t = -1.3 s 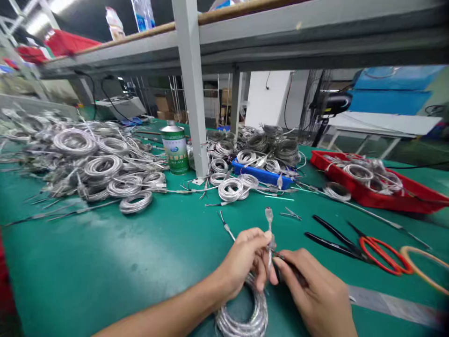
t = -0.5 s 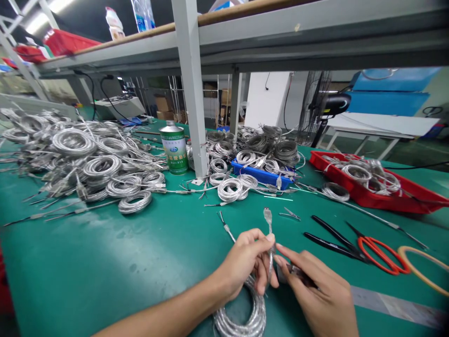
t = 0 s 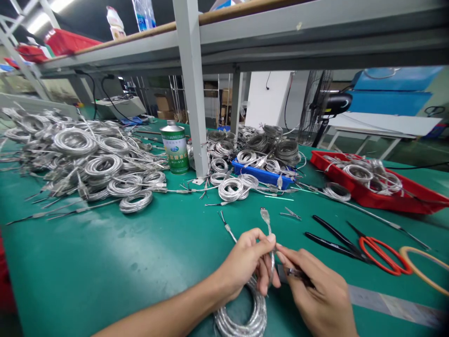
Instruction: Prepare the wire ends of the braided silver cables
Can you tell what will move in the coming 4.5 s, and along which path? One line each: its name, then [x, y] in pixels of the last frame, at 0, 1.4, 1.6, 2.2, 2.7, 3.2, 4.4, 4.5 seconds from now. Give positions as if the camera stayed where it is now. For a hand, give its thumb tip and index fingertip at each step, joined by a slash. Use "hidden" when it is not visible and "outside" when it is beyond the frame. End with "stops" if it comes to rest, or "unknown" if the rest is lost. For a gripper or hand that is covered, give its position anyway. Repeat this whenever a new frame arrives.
coiled braided silver USB cable: [241, 310] [240, 310] [240, 310] [241, 310] [241, 309] [242, 310] [231, 283] [231, 280]
slim metal utility knife: [295, 273] [296, 276] [301, 276] [298, 274] [301, 276] [310, 263] [300, 234] [300, 234]
left hand: [276, 233]/[273, 250] [276, 233]/[274, 246] [274, 231]/[275, 243] [272, 229]/[271, 241] [275, 231]/[273, 243] [283, 240]/[282, 245] [309, 281]/[307, 266] [298, 278]/[304, 267]
right hand: [288, 263]/[276, 250] [286, 266]/[273, 250] [287, 263]/[277, 253] [287, 259]/[279, 251] [281, 265]/[275, 258] [293, 249]/[289, 245] unknown

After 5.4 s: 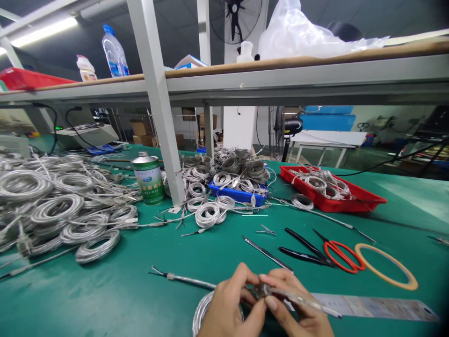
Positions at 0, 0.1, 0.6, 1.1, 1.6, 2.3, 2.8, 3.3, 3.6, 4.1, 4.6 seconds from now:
left hand: [265, 299]/[261, 292] [262, 298]/[263, 294] [260, 302]/[275, 285] [260, 306]/[268, 300] [267, 299]/[259, 282] [273, 304]/[271, 291] [271, 309]/[272, 297] [272, 305]/[271, 292] [271, 301]/[270, 291] [270, 298]/[270, 290] [272, 303]/[272, 285]
right hand: [270, 299]/[262, 280] [269, 296]/[262, 280] [264, 295]/[256, 289] [263, 297]/[259, 300] [265, 289]/[262, 284] [292, 248]/[278, 248] [292, 247]/[277, 250] [297, 248]/[278, 249] [296, 248]/[279, 244] stops

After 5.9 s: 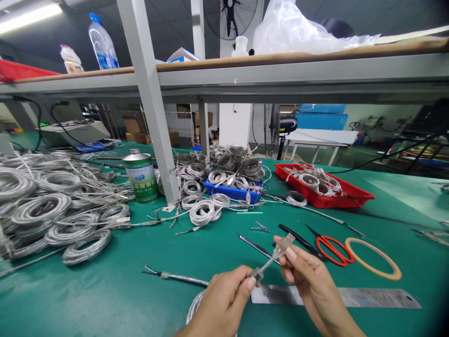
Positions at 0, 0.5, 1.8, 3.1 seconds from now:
coiled braided silver USB cable: [196, 311] [207, 314] [198, 312] [200, 310]
left hand: [256, 277]/[258, 297] [253, 273]/[253, 300] [259, 294]/[258, 306] [253, 309]/[261, 312]
right hand: [287, 250]/[275, 237] [284, 250]/[274, 238] [281, 269]/[270, 264] [283, 272]/[264, 264]

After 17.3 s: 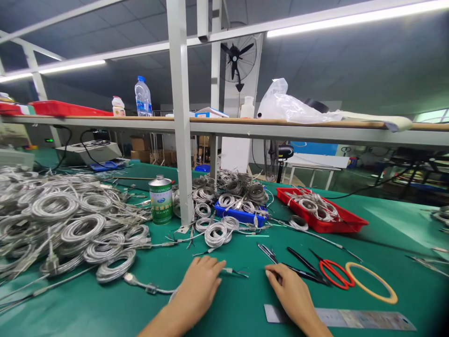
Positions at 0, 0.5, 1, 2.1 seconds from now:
coiled braided silver USB cable: [179, 300] [194, 309] [200, 298] [184, 329]
left hand: [215, 278]/[228, 268] [252, 282]/[250, 285] [255, 284]/[258, 302] [240, 321]/[242, 318]
right hand: [270, 272]/[264, 272] [258, 282]/[250, 297] [255, 282]/[254, 298] [260, 281]/[265, 297]

